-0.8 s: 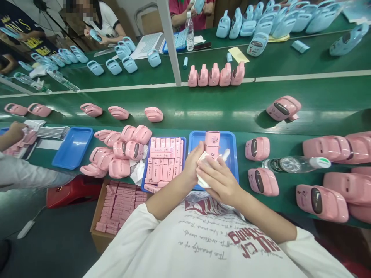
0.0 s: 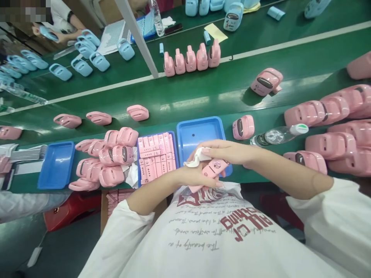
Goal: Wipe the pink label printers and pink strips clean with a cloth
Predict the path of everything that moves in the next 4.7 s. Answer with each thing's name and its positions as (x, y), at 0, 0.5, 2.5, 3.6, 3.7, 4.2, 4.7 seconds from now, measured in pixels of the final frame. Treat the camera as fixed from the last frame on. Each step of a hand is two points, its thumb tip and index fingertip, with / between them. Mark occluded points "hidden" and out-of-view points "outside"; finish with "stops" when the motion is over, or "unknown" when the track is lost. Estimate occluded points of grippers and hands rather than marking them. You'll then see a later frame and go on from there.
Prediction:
white cloth: (197, 157) (213, 159) hidden (239, 194) (237, 193) (236, 156) (199, 196)
pink rectangular strip: (210, 171) (220, 179) hidden (218, 166) (216, 166) (205, 163) (202, 156)
left hand: (224, 190)/(223, 176) (229, 193)/(228, 183) (273, 186)/(274, 187) (223, 175)/(210, 149) (224, 173)/(209, 147) (197, 141)/(214, 149) (196, 137)/(212, 140)
right hand: (196, 151)/(193, 159) (217, 145)/(212, 158) (243, 178)/(240, 177) (222, 188)/(226, 166) (221, 189)/(222, 164) (241, 148)/(235, 138) (210, 201)/(197, 193)

